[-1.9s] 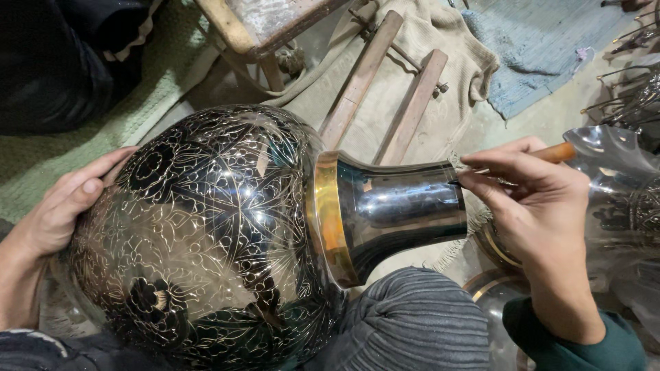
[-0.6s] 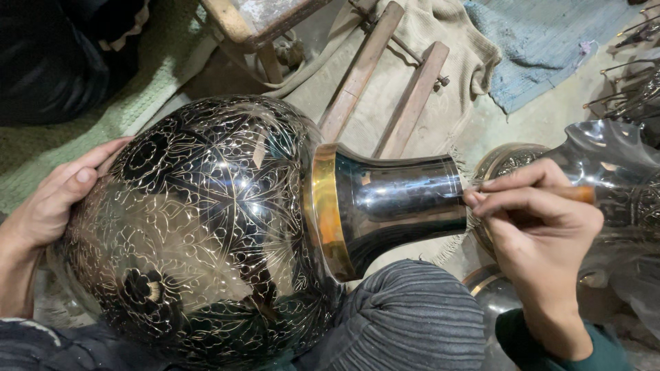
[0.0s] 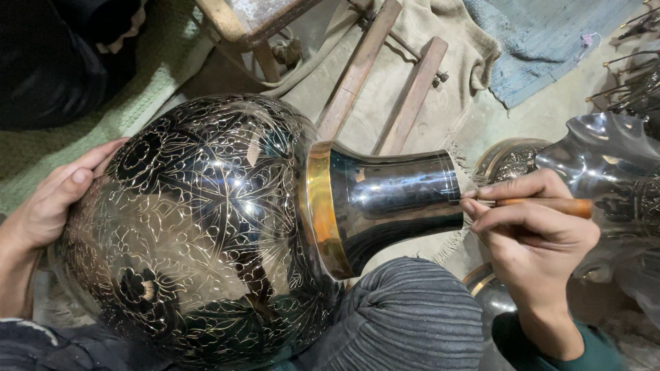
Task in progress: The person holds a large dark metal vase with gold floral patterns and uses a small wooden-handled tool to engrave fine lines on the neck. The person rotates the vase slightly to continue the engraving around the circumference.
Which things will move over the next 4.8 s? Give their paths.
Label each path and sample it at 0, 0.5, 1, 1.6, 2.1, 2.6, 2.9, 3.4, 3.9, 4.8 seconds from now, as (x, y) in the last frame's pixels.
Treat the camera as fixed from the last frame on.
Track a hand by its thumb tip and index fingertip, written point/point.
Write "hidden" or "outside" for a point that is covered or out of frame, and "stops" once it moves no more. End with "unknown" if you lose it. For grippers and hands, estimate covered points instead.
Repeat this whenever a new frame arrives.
small wooden-handled engraving tool: (534, 205) (531, 221) (527, 229) (527, 238) (471, 215) (470, 208) (483, 198) (522, 169) (528, 171) (525, 186)
left hand: (87, 170)/(116, 140) (84, 170)/(114, 141) (84, 168)/(112, 141) (82, 168)/(110, 142) (85, 178)/(118, 140) (94, 184)/(122, 136) (91, 175)/(120, 132) (87, 185)/(124, 139) (87, 183)/(120, 137) (83, 180)/(119, 135)
right hand: (467, 204)/(477, 212) (468, 214)/(478, 229) (463, 221)/(475, 237) (464, 227)/(477, 242) (425, 237)/(427, 219) (416, 226)/(422, 214) (438, 212)/(437, 199) (460, 177)/(471, 156) (465, 186)/(471, 184) (460, 193)/(467, 200)

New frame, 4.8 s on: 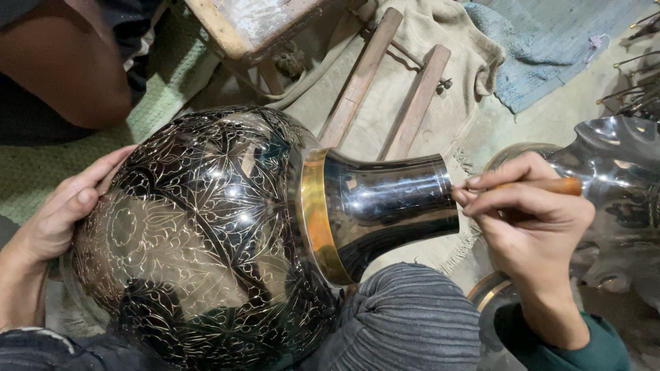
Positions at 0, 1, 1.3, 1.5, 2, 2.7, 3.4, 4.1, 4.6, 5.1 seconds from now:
small wooden-handled engraving tool: (526, 188) (528, 213) (541, 198) (526, 167) (518, 166) (523, 179) (524, 207) (510, 213) (475, 226) (520, 194)
left hand: (94, 193)/(128, 148) (90, 192)/(126, 148) (90, 192)/(128, 148) (92, 194)/(128, 150) (89, 194)/(126, 148) (89, 190)/(124, 145) (87, 190)/(126, 146) (74, 195)/(118, 152) (95, 202)/(132, 156) (88, 199)/(127, 156)
right hand: (461, 196)/(467, 203) (462, 213)/(474, 226) (469, 201)/(478, 194) (456, 184)/(465, 166) (460, 185)/(458, 179) (460, 192)/(465, 192) (458, 205)/(470, 218) (459, 238)/(465, 211) (423, 236)/(438, 228) (483, 201)/(484, 187)

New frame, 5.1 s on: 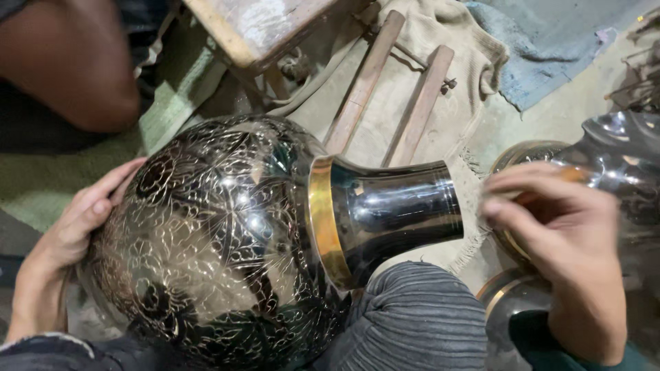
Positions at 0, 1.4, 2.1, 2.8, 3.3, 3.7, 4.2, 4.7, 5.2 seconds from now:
small wooden-handled engraving tool: (526, 196) (518, 171) (522, 191) (526, 201) (525, 216) (487, 217) (478, 217) (556, 176) (504, 168)
left hand: (101, 206)/(138, 163) (106, 203)/(135, 161) (103, 203)/(133, 159) (100, 198)/(129, 156) (99, 200)/(127, 157) (77, 203)/(111, 168) (98, 202)/(129, 173) (109, 209)/(137, 173) (110, 209)/(136, 172)
right hand: (489, 203)/(489, 189) (462, 184)/(462, 182) (467, 199)/(471, 199) (464, 199)/(476, 210) (462, 214)/(475, 228) (452, 241)/(448, 216) (426, 234)/(453, 236) (490, 200)/(494, 177) (450, 183)/(456, 161)

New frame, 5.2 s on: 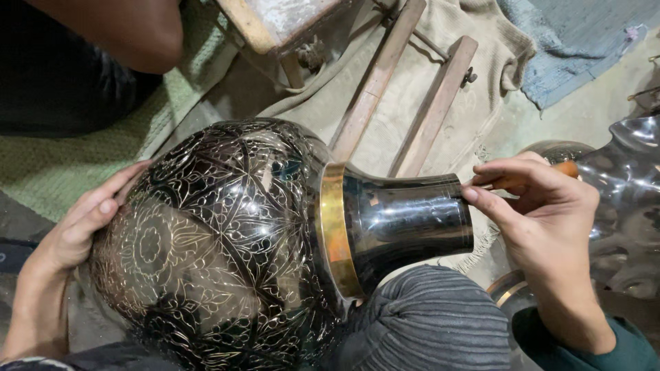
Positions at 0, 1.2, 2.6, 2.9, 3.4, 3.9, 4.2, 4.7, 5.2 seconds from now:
large dark metal vase with gold floral engraving: (261, 238) (254, 237) (251, 235) (251, 233) (249, 234) (250, 235) (252, 230) (257, 232) (246, 236)
small wooden-handled engraving tool: (527, 178) (524, 193) (525, 234) (525, 236) (525, 249) (540, 239) (481, 237) (495, 214) (520, 187)
left hand: (113, 205)/(140, 165) (108, 201)/(140, 162) (107, 198)/(134, 162) (106, 195)/(137, 160) (106, 197)/(134, 162) (87, 198)/(126, 166) (87, 209)/(119, 174) (109, 204)/(133, 164) (107, 212)/(133, 167)
right hand: (468, 191)/(476, 168) (471, 203)/(471, 200) (466, 228)/(475, 237) (466, 229)/(476, 240) (464, 241)/(476, 251) (496, 254)/(497, 242) (432, 249)/(438, 238) (448, 209)/(474, 239) (472, 194)/(478, 174)

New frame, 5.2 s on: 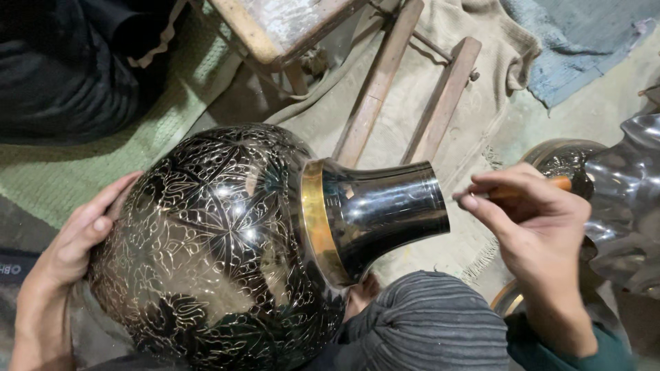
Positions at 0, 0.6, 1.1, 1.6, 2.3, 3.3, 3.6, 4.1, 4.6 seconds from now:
small wooden-handled engraving tool: (518, 191) (487, 165) (492, 172) (496, 181) (495, 197) (495, 224) (501, 200) (449, 213) (446, 204)
left hand: (106, 221)/(133, 175) (109, 224)/(133, 177) (106, 222)/(132, 178) (110, 221)/(134, 178) (103, 218)/(133, 175) (102, 216)/(130, 173) (102, 217)/(131, 174) (99, 222)/(134, 173) (113, 221)/(143, 166)
right hand: (469, 198)/(474, 178) (437, 183)/(444, 157) (441, 190)/(441, 178) (447, 196)/(443, 191) (446, 202)/(449, 207) (441, 227)/(450, 235) (458, 215)/(461, 206) (404, 231)/(409, 218) (409, 209)/(424, 231)

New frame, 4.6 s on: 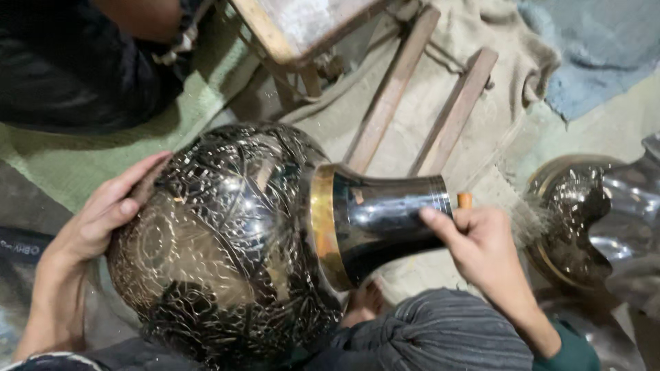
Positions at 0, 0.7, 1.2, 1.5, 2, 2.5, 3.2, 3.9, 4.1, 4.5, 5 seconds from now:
small wooden-handled engraving tool: (464, 211) (512, 194) (500, 186) (501, 188) (501, 194) (506, 212) (505, 229) (503, 242) (527, 230) (467, 221) (474, 184)
left hand: (134, 208)/(163, 156) (141, 200)/(163, 158) (138, 198)/(161, 158) (138, 195)/(158, 156) (136, 194)/(158, 152) (137, 192)/(160, 152) (138, 190)/(159, 151) (132, 190)/(157, 150) (109, 191)/(148, 152) (101, 201)/(126, 208) (120, 206)/(135, 211)
right hand: (426, 214)/(439, 238) (459, 200)/(465, 183) (448, 196)/(452, 189) (450, 198)/(453, 203) (450, 200)/(454, 209) (449, 212)/(459, 225) (450, 222)/(459, 236) (450, 232)/(459, 244) (479, 238)/(488, 232) (424, 240)/(430, 230) (438, 189)/(451, 216)

